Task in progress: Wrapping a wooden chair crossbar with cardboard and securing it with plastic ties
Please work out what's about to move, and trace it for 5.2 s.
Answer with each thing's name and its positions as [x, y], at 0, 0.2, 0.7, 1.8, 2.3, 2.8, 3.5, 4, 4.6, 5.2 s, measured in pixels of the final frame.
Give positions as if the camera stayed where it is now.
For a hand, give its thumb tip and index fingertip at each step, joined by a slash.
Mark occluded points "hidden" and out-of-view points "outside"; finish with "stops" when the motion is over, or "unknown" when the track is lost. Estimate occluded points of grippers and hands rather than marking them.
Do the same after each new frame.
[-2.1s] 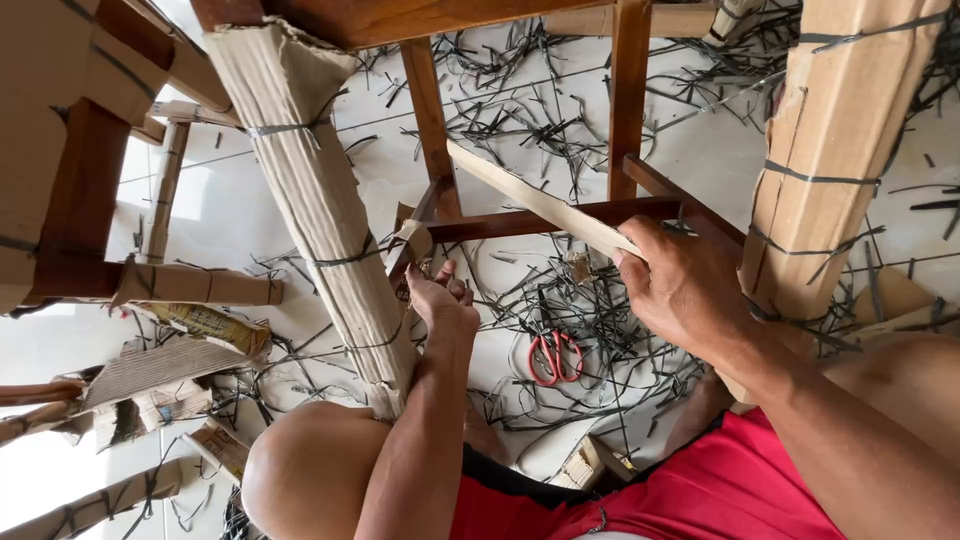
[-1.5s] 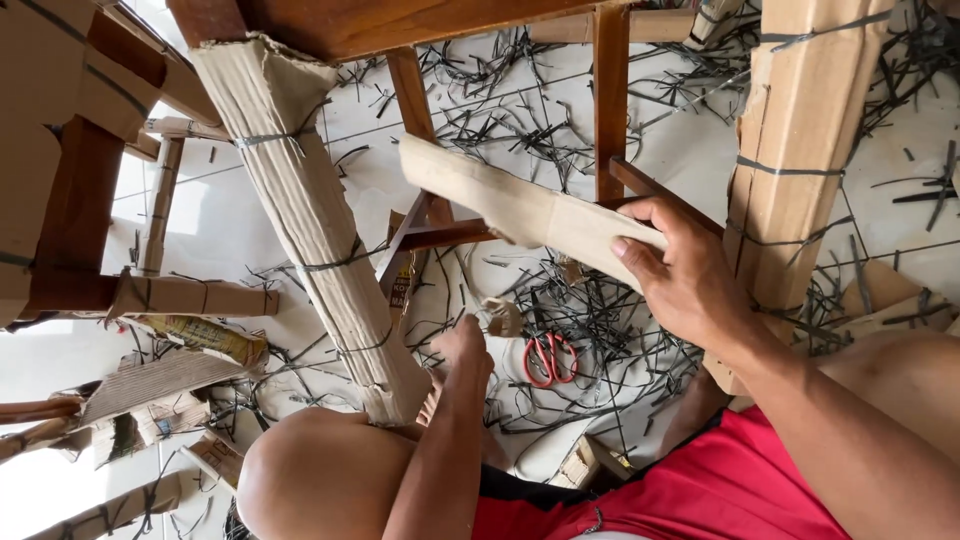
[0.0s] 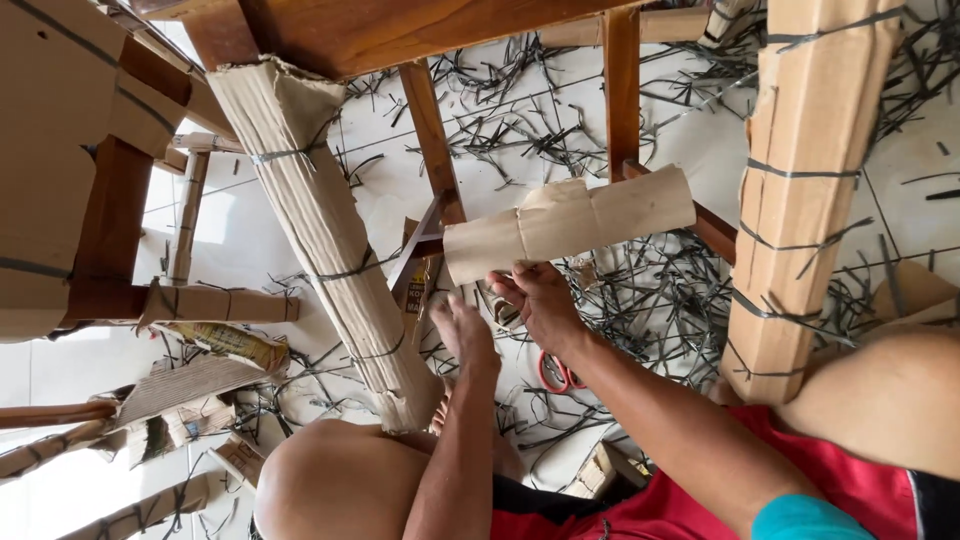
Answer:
brown cardboard strip: [567, 222] [556, 218] [564, 227] [562, 221] [554, 232] [558, 232] [548, 231] [551, 231] stops
black plastic tie: [480, 288] [481, 290] [484, 274] [647, 204] [648, 211] [646, 230] [656, 211] [649, 239] [646, 251] [652, 241]
left hand: [453, 297]/[444, 301] [486, 298]/[478, 308] [468, 255]/[475, 272] [478, 252]/[471, 266] [633, 228]/[632, 199] [638, 230]/[621, 213] [638, 227]/[638, 206] [636, 226]/[636, 208] [633, 230]/[632, 212] [688, 227]/[648, 206]
right hand: [518, 266]/[515, 265] [513, 259]/[510, 258] [490, 286]/[492, 273] [653, 223]/[642, 241] [655, 219]/[638, 243] [673, 231]/[640, 236] [662, 212]/[653, 237] [655, 255]/[637, 263] [664, 267]/[642, 264] [648, 238]/[642, 243]

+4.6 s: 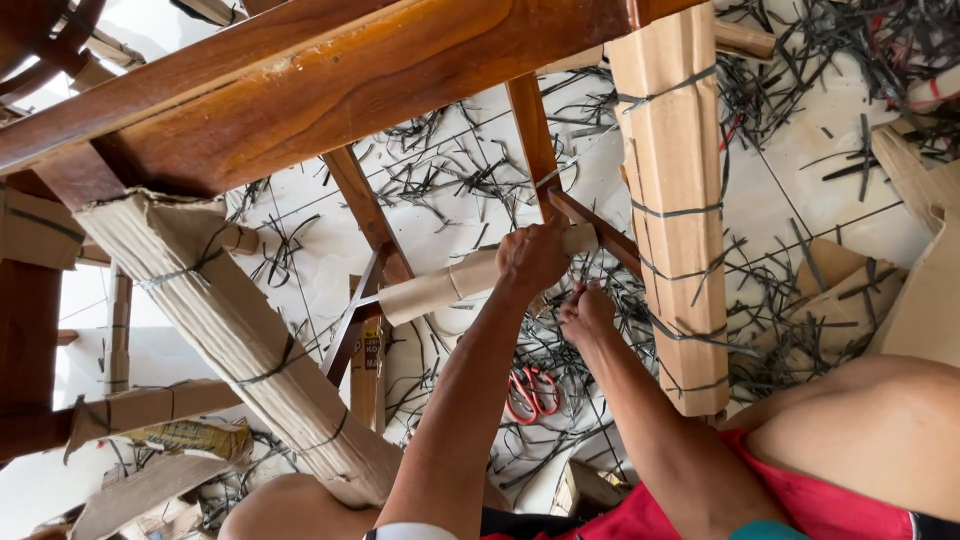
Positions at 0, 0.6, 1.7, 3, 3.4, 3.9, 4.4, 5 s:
black plastic tie: [579, 273] [577, 267] [566, 236] [550, 215] [552, 240] [555, 252] [556, 249] [557, 244]
left hand: [559, 257]/[556, 239] [601, 254]/[565, 235] [570, 224]/[572, 219] [566, 231]/[562, 240] [560, 220]/[558, 228] [576, 219]/[576, 230] [567, 233]/[571, 243] [555, 247]/[560, 226]
right hand: [601, 283]/[579, 285] [577, 261]/[571, 267] [562, 256]/[567, 270] [561, 209]/[555, 216] [543, 273]/[545, 250] [531, 281]/[527, 275] [587, 221]/[582, 211] [592, 231]/[579, 245]

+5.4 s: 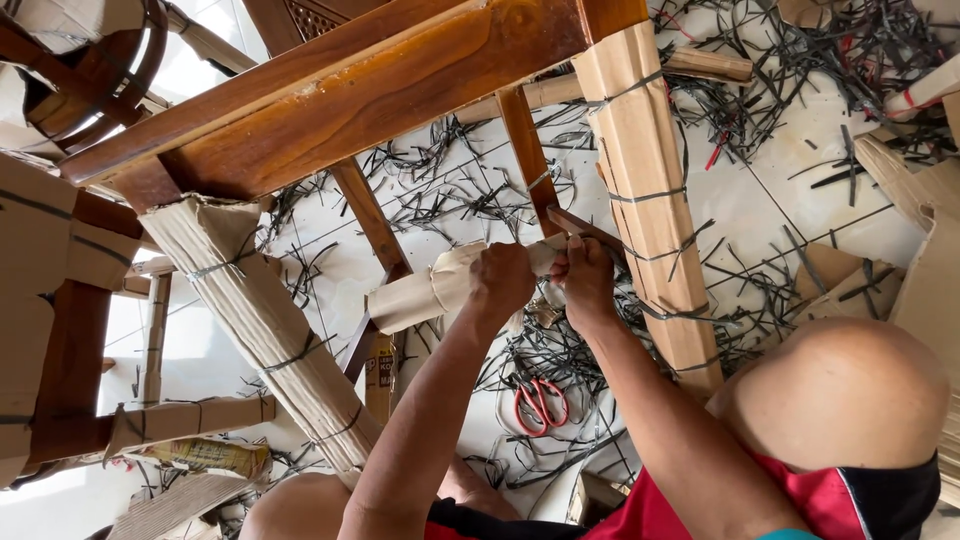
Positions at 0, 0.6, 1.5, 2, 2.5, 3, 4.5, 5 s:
left hand: [522, 276]/[516, 272] [541, 254]/[539, 269] [538, 267]/[534, 268] [535, 265]/[538, 260] [536, 261]/[531, 244] [533, 260]/[530, 243] [534, 261]/[531, 242] [530, 279]/[528, 245]
right hand: [577, 236]/[565, 248] [556, 268]/[543, 281] [540, 278]/[542, 275] [540, 278]/[540, 274] [564, 265]/[562, 236] [551, 260]/[551, 265] [546, 257]/[537, 269] [588, 244]/[577, 259]

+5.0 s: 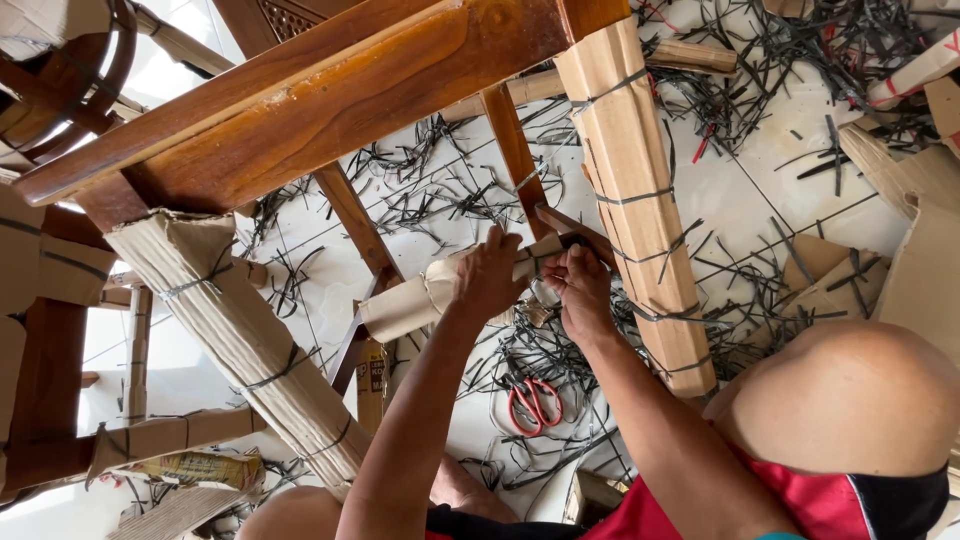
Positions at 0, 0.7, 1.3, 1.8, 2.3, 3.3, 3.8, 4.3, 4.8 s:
black plastic tie: [535, 262] [551, 259] [556, 267] [558, 271] [557, 262] [552, 259] stops
left hand: [520, 280]/[516, 245] [539, 266]/[528, 252] [556, 273]/[540, 240] [541, 260]/[538, 222] [555, 265]/[535, 240] [539, 224]/[532, 235] [542, 227]/[530, 238] [534, 236]/[511, 249] [554, 209]/[558, 230]
right hand: [577, 243]/[566, 259] [569, 252]/[557, 260] [569, 280]/[559, 289] [571, 289]/[561, 301] [576, 282]/[567, 294] [573, 277]/[565, 292] [569, 280]/[562, 292] [580, 272]/[573, 293] [572, 267]/[563, 284]

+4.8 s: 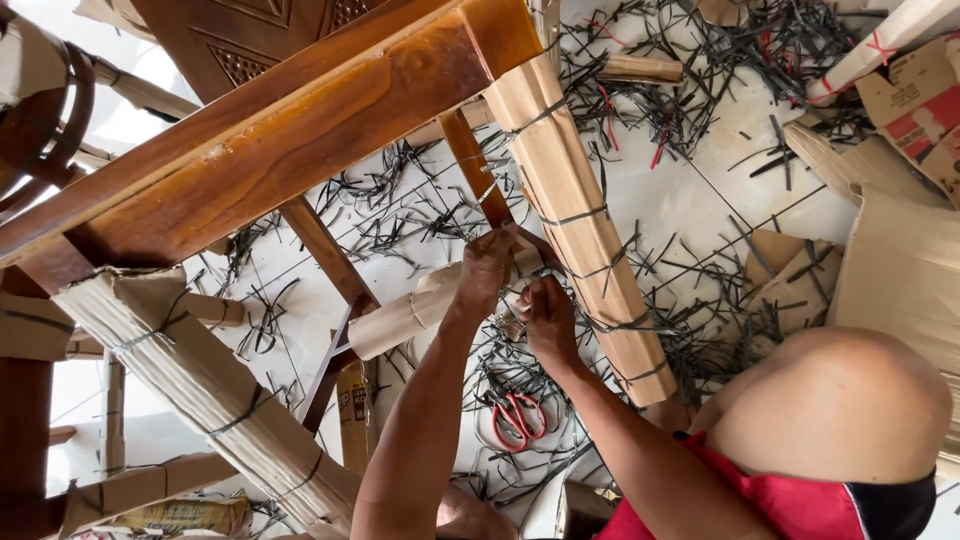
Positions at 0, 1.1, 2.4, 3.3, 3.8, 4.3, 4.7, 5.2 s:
left hand: [510, 228]/[517, 248] [446, 224]/[447, 239] [506, 260]/[509, 266] [508, 267]/[505, 258] [500, 260]/[496, 261] [438, 248]/[435, 256] [512, 269]/[514, 260] [513, 271]/[506, 263]
right hand: [535, 282]/[527, 299] [522, 266]/[516, 287] [532, 265]/[520, 284] stops

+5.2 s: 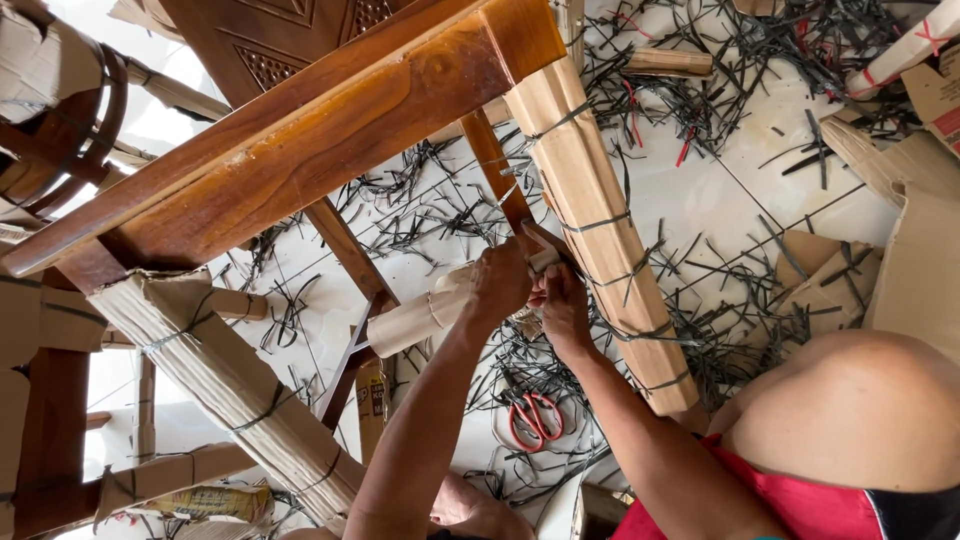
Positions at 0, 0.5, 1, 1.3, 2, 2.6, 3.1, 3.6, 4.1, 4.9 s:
left hand: [528, 271]/[521, 262] [524, 259]/[508, 263] [515, 266]/[511, 264] [509, 262]/[507, 266] [513, 269]/[513, 274] [508, 260]/[515, 258] [508, 261]/[506, 239] [513, 269]/[515, 246] [514, 269]/[516, 247] [507, 253]/[497, 260]
right hand: [548, 268]/[539, 284] [552, 266]/[541, 284] [540, 244]/[526, 263] [555, 267]/[542, 279] [513, 289]/[507, 282] [533, 286]/[528, 260] [539, 282]/[541, 258] [538, 283]/[547, 251] [527, 271]/[526, 261] [563, 279]/[559, 288]

